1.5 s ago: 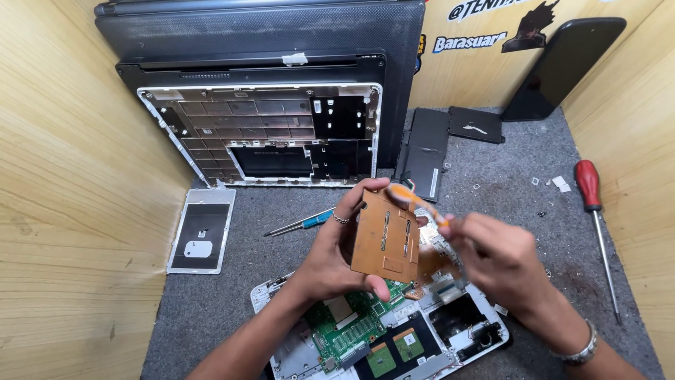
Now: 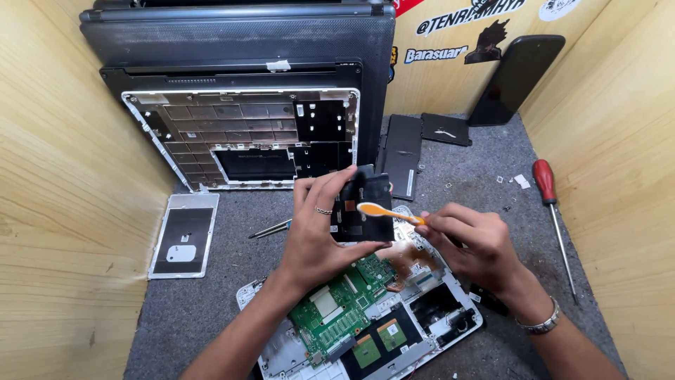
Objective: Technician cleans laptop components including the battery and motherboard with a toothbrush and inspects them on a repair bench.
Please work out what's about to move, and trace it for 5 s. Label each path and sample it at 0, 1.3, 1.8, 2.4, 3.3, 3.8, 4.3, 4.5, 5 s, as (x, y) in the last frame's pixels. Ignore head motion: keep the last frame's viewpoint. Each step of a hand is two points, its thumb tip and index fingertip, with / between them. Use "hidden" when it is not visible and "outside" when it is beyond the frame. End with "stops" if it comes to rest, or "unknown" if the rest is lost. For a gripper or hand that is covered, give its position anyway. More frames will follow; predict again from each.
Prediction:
orange and white toothbrush: (424, 222) (399, 240) (430, 196) (424, 205) (409, 218) (391, 243) (414, 216) (413, 217) (407, 224)
left hand: (385, 244)/(353, 165) (389, 244)/(372, 181) (382, 242)/(369, 177) (371, 243)/(346, 167) (384, 242)/(363, 174) (383, 245)/(368, 177) (365, 238)/(346, 163) (365, 238)/(346, 164) (379, 243)/(353, 170)
right hand: (419, 220)/(425, 228) (403, 248)/(401, 240) (433, 204)/(435, 203) (426, 214)/(431, 214) (415, 226)/(412, 221) (394, 258)/(394, 248) (415, 226)/(422, 225) (415, 226)/(422, 225) (412, 231)/(416, 233)

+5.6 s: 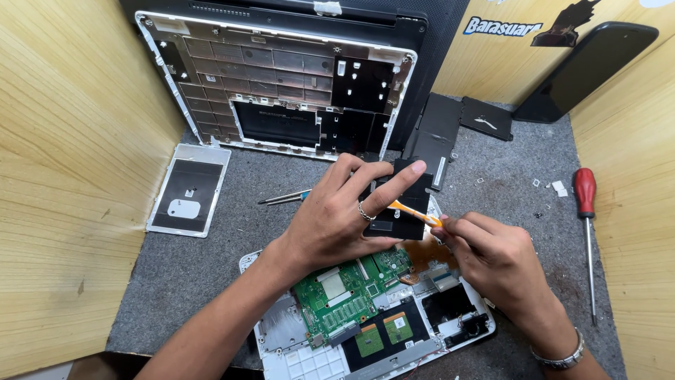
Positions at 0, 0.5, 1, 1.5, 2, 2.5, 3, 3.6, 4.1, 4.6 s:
orange and white toothbrush: (435, 223) (465, 211) (480, 188) (502, 207) (485, 205) stops
copper and black heatsink plate: (399, 202) (397, 200) (385, 184) (388, 185) (393, 189) (398, 192) (400, 194) (405, 196) (407, 194) (435, 253)
left hand: (417, 242)/(416, 169) (409, 225)/(407, 157) (389, 223)/(389, 140) (392, 220)/(394, 142) (396, 221)/(401, 149) (400, 224)/(404, 153) (402, 225)/(405, 156) (405, 225)/(409, 158) (408, 229)/(413, 163) (422, 297)/(451, 238)
right hand: (446, 232)/(441, 230) (464, 220)/(471, 229) (480, 195)/(488, 194) (502, 192)/(515, 219) (491, 194)/(503, 204) (522, 187)/(522, 194) (513, 286)/(513, 268) (515, 274)/(517, 277) (498, 252)/(502, 252) (451, 311)/(422, 223)

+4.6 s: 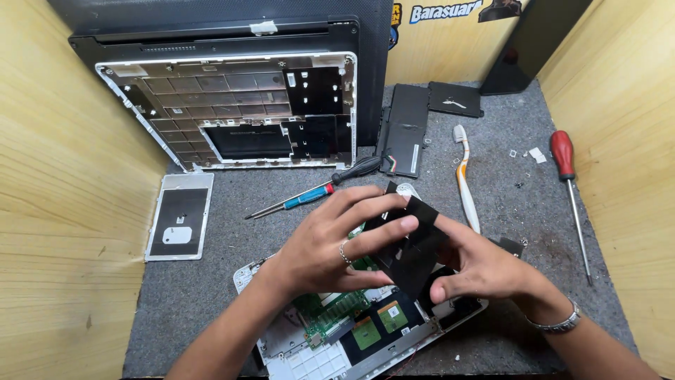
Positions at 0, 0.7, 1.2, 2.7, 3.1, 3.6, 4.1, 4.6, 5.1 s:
copper and black heatsink plate: (406, 241) (474, 173) (465, 175) (467, 171) (448, 191) (452, 178) (489, 161) (504, 167) (498, 183)
green laptop motherboard: (332, 296) (332, 296) (335, 280) (328, 287) (354, 216) (368, 211) (391, 199) (418, 224) (380, 201)
left hand: (393, 284)/(409, 224) (353, 234)/(373, 216) (356, 233)/(357, 227) (351, 220)/(343, 220) (305, 155)/(301, 158) (336, 185)/(329, 160) (347, 187)/(335, 165) (387, 255)/(372, 160) (360, 243)/(349, 150)
right hand: (431, 294)/(399, 213) (499, 197)/(456, 144) (479, 204)/(471, 150) (483, 190)/(474, 143) (477, 199)/(432, 169) (486, 180)/(441, 159) (545, 162)/(471, 150) (564, 172)/(477, 146) (504, 231)/(513, 158)

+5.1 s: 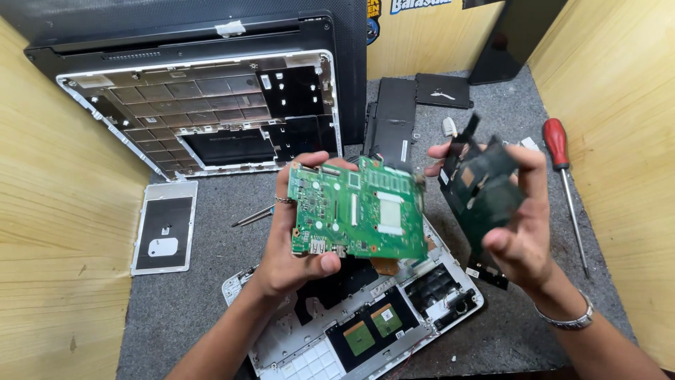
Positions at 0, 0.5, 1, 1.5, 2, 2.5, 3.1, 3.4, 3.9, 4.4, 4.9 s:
copper and black heatsink plate: (480, 188) (407, 213) (400, 217) (429, 179) (426, 208) (426, 206) (417, 215) (432, 191) (442, 175) (438, 185) (413, 203)
green laptop motherboard: (359, 211) (354, 219) (354, 222) (343, 224) (330, 233) (333, 236) (321, 194) (332, 181) (342, 201) (338, 217) (337, 217)
left hand: (335, 260)/(322, 159) (348, 277)/(319, 175) (345, 280)/(322, 176) (303, 265)/(312, 166) (269, 243)/(321, 165) (286, 244)/(325, 167) (287, 164)/(276, 170) (290, 167)/(276, 173) (293, 171)/(282, 169) (316, 225)/(300, 169) (324, 250)/(307, 148)
right hand: (487, 239)/(495, 161) (403, 258)/(405, 197) (398, 269)/(398, 210) (445, 214)/(436, 166) (461, 217)/(410, 169) (463, 213)/(413, 171) (454, 226)/(415, 184) (468, 197)/(427, 162) (481, 171)/(428, 147) (479, 186)/(418, 159) (429, 250)/(426, 179)

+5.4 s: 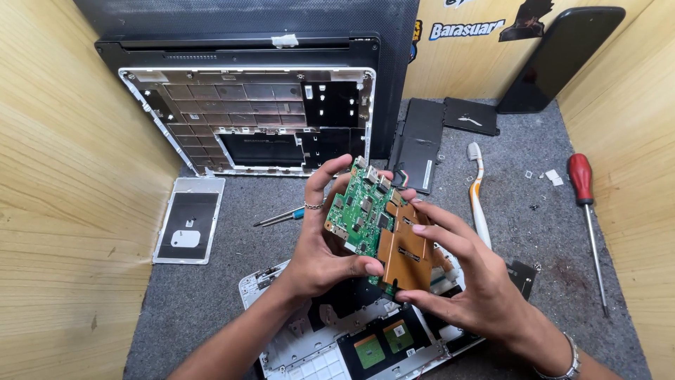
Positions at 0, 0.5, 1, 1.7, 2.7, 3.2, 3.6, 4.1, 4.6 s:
green laptop motherboard: (378, 226) (378, 226) (373, 223) (383, 216) stops
left hand: (379, 272)/(349, 160) (376, 269)/(346, 173) (372, 262)/(343, 168) (370, 254)/(355, 155) (380, 230)/(358, 170) (383, 240)/(366, 179) (394, 237)/(404, 225) (398, 242)/(406, 226) (398, 242)/(400, 243)
right hand: (401, 300)/(420, 229) (396, 294)/(394, 239) (395, 295)/(392, 238) (390, 295)/(390, 234) (428, 244)/(427, 223) (432, 245)/(437, 222) (429, 252)/(438, 225) stops

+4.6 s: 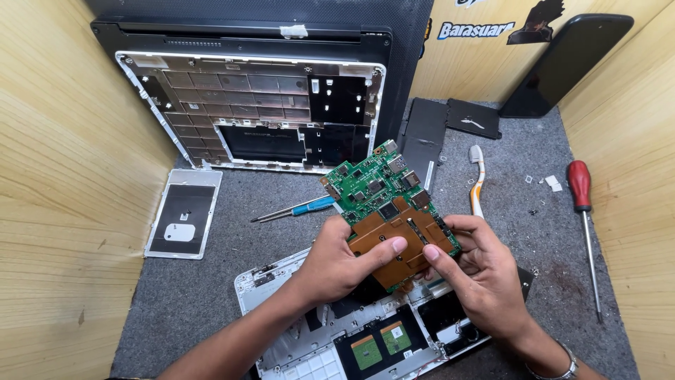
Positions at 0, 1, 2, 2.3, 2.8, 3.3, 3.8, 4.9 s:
copper and black heatsink plate: (401, 243) (400, 242) (418, 249) (432, 242) hidden hidden hidden hidden
green laptop motherboard: (390, 215) (390, 216) (411, 221) (420, 222) (403, 227) (384, 212) (402, 211) (394, 201)
left hand: (404, 243)/(405, 244) (402, 241)/(408, 233) (411, 250)/(382, 182) (414, 263)/(409, 240) (406, 250)/(372, 257) (392, 237)/(368, 235) (400, 244)/(407, 221) (387, 236)/(391, 209)
right hand: (429, 253)/(437, 228) (428, 255)/(437, 230) (432, 267)/(449, 247) (435, 257)/(445, 251) (421, 270)/(418, 265) (443, 238)/(457, 181) (439, 238)/(429, 244) (475, 222)/(454, 199)

